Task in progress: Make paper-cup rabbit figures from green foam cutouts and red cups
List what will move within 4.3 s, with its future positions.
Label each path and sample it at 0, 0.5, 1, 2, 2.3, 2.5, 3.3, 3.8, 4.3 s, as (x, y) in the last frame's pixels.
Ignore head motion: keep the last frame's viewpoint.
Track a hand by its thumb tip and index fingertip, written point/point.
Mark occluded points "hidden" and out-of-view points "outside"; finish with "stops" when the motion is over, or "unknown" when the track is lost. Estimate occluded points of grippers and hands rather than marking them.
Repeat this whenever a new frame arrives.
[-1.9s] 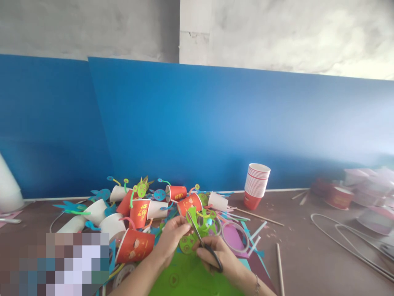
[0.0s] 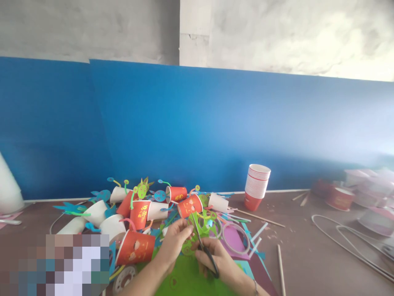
black-handled scissors: (204, 248) (203, 248) (204, 249) (205, 248) (205, 248) (205, 248) (205, 251) (210, 243) (209, 231)
round green foam face cutout: (190, 241) (190, 241) (190, 243) (191, 242) (191, 242) (192, 241) (189, 240) (189, 234) (183, 236)
left hand: (195, 226)/(190, 233) (195, 227)/(193, 234) (196, 229)/(192, 237) (196, 227)/(192, 235) (195, 229)/(190, 236) (194, 230)/(190, 235) (194, 236)/(191, 240) (191, 228)/(187, 234) (189, 226)/(187, 235)
right hand: (193, 254)/(192, 254) (192, 253)/(193, 255) (192, 251)/(193, 253) (194, 250)/(197, 255) (193, 252)/(195, 254) (195, 254)/(194, 245) (200, 261)/(196, 246) (200, 249)/(202, 240) (209, 246)/(210, 242)

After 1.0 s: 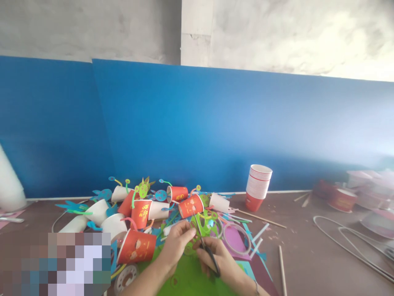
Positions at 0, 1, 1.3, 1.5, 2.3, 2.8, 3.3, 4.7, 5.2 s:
black-handled scissors: (206, 249) (206, 247) (207, 248) (207, 248) (207, 251) (212, 242) (209, 227) (204, 232) (204, 232)
round green foam face cutout: (191, 243) (192, 242) (192, 242) (193, 241) (191, 240) (190, 234) (184, 236) (186, 246) hidden
left hand: (197, 229)/(193, 237) (197, 227)/(193, 235) (196, 229)/(191, 236) (196, 229)/(191, 235) (195, 236)/(192, 240) (192, 228)/(188, 234) (190, 226)/(188, 235) (181, 252)/(182, 245) unknown
right hand: (193, 251)/(194, 253) (195, 250)/(198, 254) (194, 252)/(196, 254) (196, 253)/(195, 245) (201, 261)/(197, 246) (201, 249)/(203, 240) (210, 247)/(211, 242) (195, 266)/(191, 270) (145, 254)/(143, 237)

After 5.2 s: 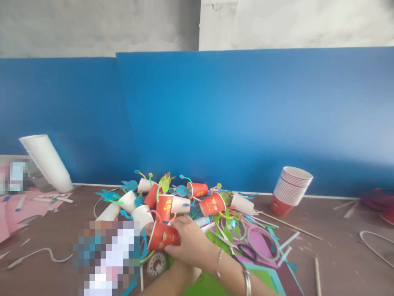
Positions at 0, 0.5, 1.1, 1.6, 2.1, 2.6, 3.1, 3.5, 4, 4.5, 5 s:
round green foam face cutout: hidden hidden hidden hidden hidden hidden (216, 224) (215, 221) (215, 224) (202, 203) (202, 204)
red paper cup with yellow and red foam arms: (164, 236) (197, 210) (199, 223) (199, 227) (193, 222) (195, 224) (200, 230) stops
right hand: (172, 247)/(169, 231) (199, 224)/(202, 209) (219, 216)/(219, 203) (216, 210)/(214, 209) (216, 249)/(203, 242) (217, 230)/(214, 231) (217, 215)/(222, 218) (217, 212)/(221, 216) (216, 218)/(217, 218) (226, 207)/(226, 210) (245, 222)/(233, 221)

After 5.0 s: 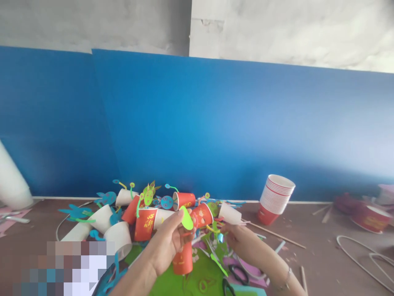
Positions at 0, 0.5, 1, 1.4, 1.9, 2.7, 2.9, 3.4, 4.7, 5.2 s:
round green foam face cutout: (187, 218) (184, 214) (172, 210) (160, 218) (171, 228) (192, 244) (188, 239) (190, 244) (184, 236) (184, 236)
thin white tape roll: hidden hidden hidden hidden hidden (207, 228) (203, 225) (205, 220) (209, 224) (209, 222)
left hand: (185, 208)/(190, 209) (185, 209)/(186, 209) (182, 213)/(171, 202) (168, 200)/(172, 210) (182, 228)/(184, 227) (204, 239)/(207, 216) (199, 233)/(202, 212) (198, 239)/(205, 216) (193, 228)/(195, 233) (192, 228)/(196, 235)
right hand: (232, 235)/(220, 233) (233, 233)/(226, 234) (232, 230)/(228, 234) (229, 226)/(226, 236) unknown

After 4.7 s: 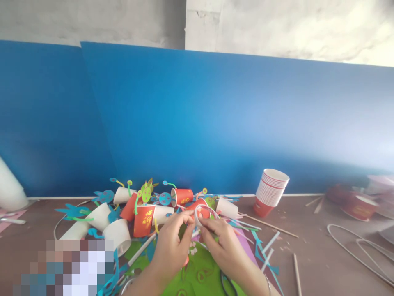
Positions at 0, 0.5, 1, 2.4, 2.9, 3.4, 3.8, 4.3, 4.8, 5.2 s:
red paper cup with yellow and red foam arms: hidden hidden hidden (176, 246) (184, 252) (183, 256) (181, 251) (189, 270) (197, 281) (190, 258)
thin white tape roll: (207, 220) (206, 218) (199, 224) (234, 236) stops
left hand: (191, 224)/(194, 229) (190, 224)/(194, 230) (184, 227)/(190, 232) (170, 211)/(170, 203) (178, 222)/(182, 216) (182, 224)/(183, 225) (183, 222)/(183, 228) (193, 243)/(195, 248) (201, 254)/(197, 260) (177, 209)/(181, 210)
right hand: (200, 225)/(197, 235) (202, 228)/(197, 238) (205, 224)/(194, 228) (188, 215)/(186, 222) (190, 218)/(188, 224) (190, 220)/(188, 226) (191, 222)/(187, 224) (195, 251)/(198, 249) (199, 269)/(205, 260) (200, 234)/(204, 235)

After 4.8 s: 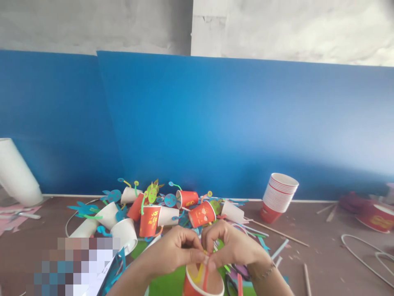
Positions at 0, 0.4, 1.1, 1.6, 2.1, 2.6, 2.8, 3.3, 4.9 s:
red paper cup with yellow and red foam arms: (203, 284) (195, 261) (195, 258) (194, 261) (198, 242) (198, 243) (199, 244) (196, 257) (196, 253)
left hand: (207, 256)/(203, 263) (183, 211)/(186, 211) (197, 237)/(197, 237) (193, 231)/(195, 233) (190, 226)/(193, 228) (190, 230)/(195, 234) (192, 230)/(193, 238) (192, 228)/(193, 235) (191, 224)/(188, 211)
right hand: (205, 271)/(211, 263) (205, 237)/(210, 238) (203, 235)/(206, 240) (200, 225)/(197, 226) (199, 224)/(199, 235) (199, 226)/(200, 238) (200, 227)/(201, 238) (204, 230)/(204, 238) unknown

